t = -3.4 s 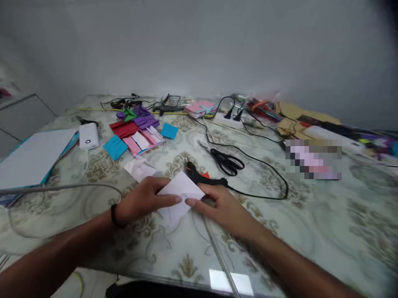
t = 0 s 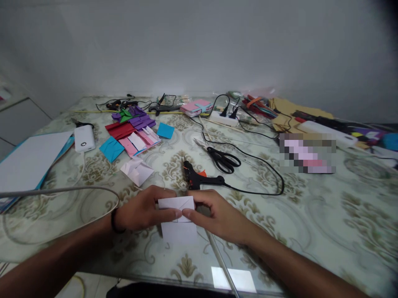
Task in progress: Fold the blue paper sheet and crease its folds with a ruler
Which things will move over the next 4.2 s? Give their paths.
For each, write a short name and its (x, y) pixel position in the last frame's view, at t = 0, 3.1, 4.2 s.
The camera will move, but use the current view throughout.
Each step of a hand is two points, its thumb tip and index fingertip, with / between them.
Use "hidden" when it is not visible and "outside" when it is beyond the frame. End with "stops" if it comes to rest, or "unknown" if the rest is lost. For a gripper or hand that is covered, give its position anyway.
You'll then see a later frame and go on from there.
folded white paper: (178, 217) (177, 218) (176, 195)
left hand: (185, 215)/(178, 220) (181, 216)/(168, 217) (174, 193)/(169, 199)

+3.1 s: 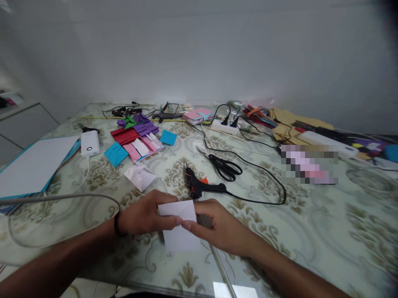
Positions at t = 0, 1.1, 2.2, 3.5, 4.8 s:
folded white paper: (179, 224) (178, 201) (176, 210) (176, 209) (178, 206)
left hand: (184, 222)/(170, 224) (177, 199)/(171, 205) (181, 209)/(166, 212) (181, 213)/(165, 213) (179, 207)/(173, 210)
right hand: (178, 224)/(185, 231) (187, 203)/(199, 218) (190, 203)/(202, 225) (190, 204)/(203, 222) (190, 205)/(206, 221)

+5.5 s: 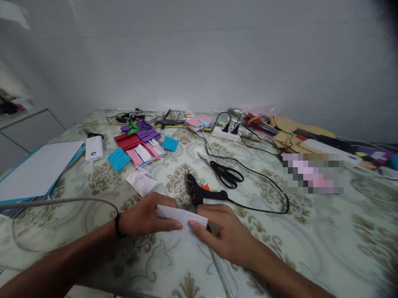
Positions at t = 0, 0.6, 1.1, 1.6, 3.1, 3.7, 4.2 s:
folded white paper: (182, 219) (182, 210) (185, 216) (186, 224) (183, 222) (184, 218) (183, 219)
left hand: (184, 228)/(169, 226) (181, 213)/(167, 218) (183, 216)/(184, 221) (185, 228)/(185, 231) (184, 228)/(174, 231) (186, 224)/(179, 226) (183, 224)/(173, 227)
right hand: (190, 220)/(208, 235) (190, 215)/(199, 229) (193, 208)/(207, 226) (186, 220)/(197, 231) (188, 229)/(196, 235) (192, 224)/(199, 229) (194, 219)/(202, 227)

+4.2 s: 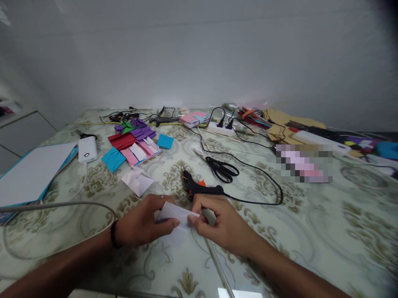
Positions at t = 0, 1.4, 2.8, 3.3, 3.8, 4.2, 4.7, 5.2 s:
folded white paper: (179, 216) (185, 197) (181, 199) (180, 200) (179, 201) (177, 200) (177, 200) (180, 203)
left hand: (180, 221)/(170, 225) (180, 202)/(179, 202) (164, 204)/(178, 189) (165, 203)/(176, 191) (162, 203)/(173, 189) (162, 200)/(170, 185) (154, 203)/(172, 187) (162, 205)/(174, 193)
right hand: (190, 216)/(198, 224) (189, 206)/(185, 187) (197, 210)/(187, 177) (199, 208)/(186, 183) (199, 207)/(186, 188) (195, 209)/(183, 195) (199, 208)/(186, 193) (198, 209)/(190, 199)

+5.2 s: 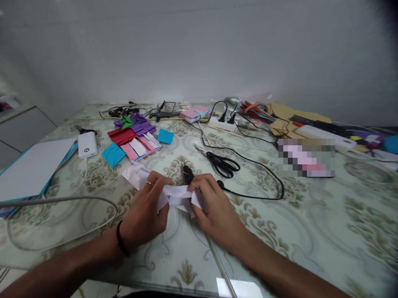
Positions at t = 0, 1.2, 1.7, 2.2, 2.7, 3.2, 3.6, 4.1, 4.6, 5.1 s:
folded white paper: (179, 198) (179, 196) (179, 197) (169, 205) (174, 213) (175, 211) (174, 209) (173, 209) (169, 210) (172, 206)
left hand: (162, 200)/(173, 187) (154, 191)/(163, 184) (156, 187)/(162, 183) (158, 189)/(157, 190) (167, 215)/(169, 219) (157, 220)/(157, 222) (156, 220)/(155, 226) (165, 233)/(166, 227) (161, 232)/(166, 210) (162, 219)/(169, 196)
right hand: (197, 203)/(189, 194) (202, 202)/(192, 187) (191, 197)/(187, 185) (177, 230)/(173, 217) (181, 223)/(184, 222) (191, 224)/(184, 220) (194, 227)/(183, 225) (180, 230)/(184, 221) (183, 225)/(180, 209) (183, 221)/(183, 199)

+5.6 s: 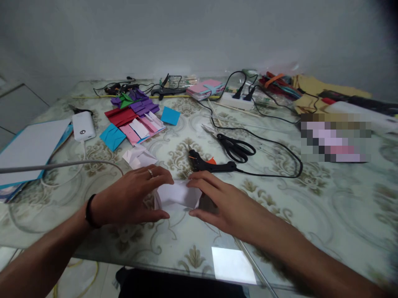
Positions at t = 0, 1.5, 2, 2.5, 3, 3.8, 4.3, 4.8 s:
left hand: (168, 215)/(174, 186) (162, 211)/(175, 198) (164, 214)/(182, 190) (163, 209)/(172, 201) (166, 194)/(158, 196) (163, 209)/(155, 203) (160, 201)/(166, 208) (163, 210)/(168, 209)
right hand: (191, 211)/(186, 189) (187, 212)/(181, 203) (186, 217)/(175, 196) (188, 216)/(176, 196) (189, 204)/(197, 200) (190, 211)/(199, 199) (191, 209)/(189, 213) (188, 213)/(190, 215)

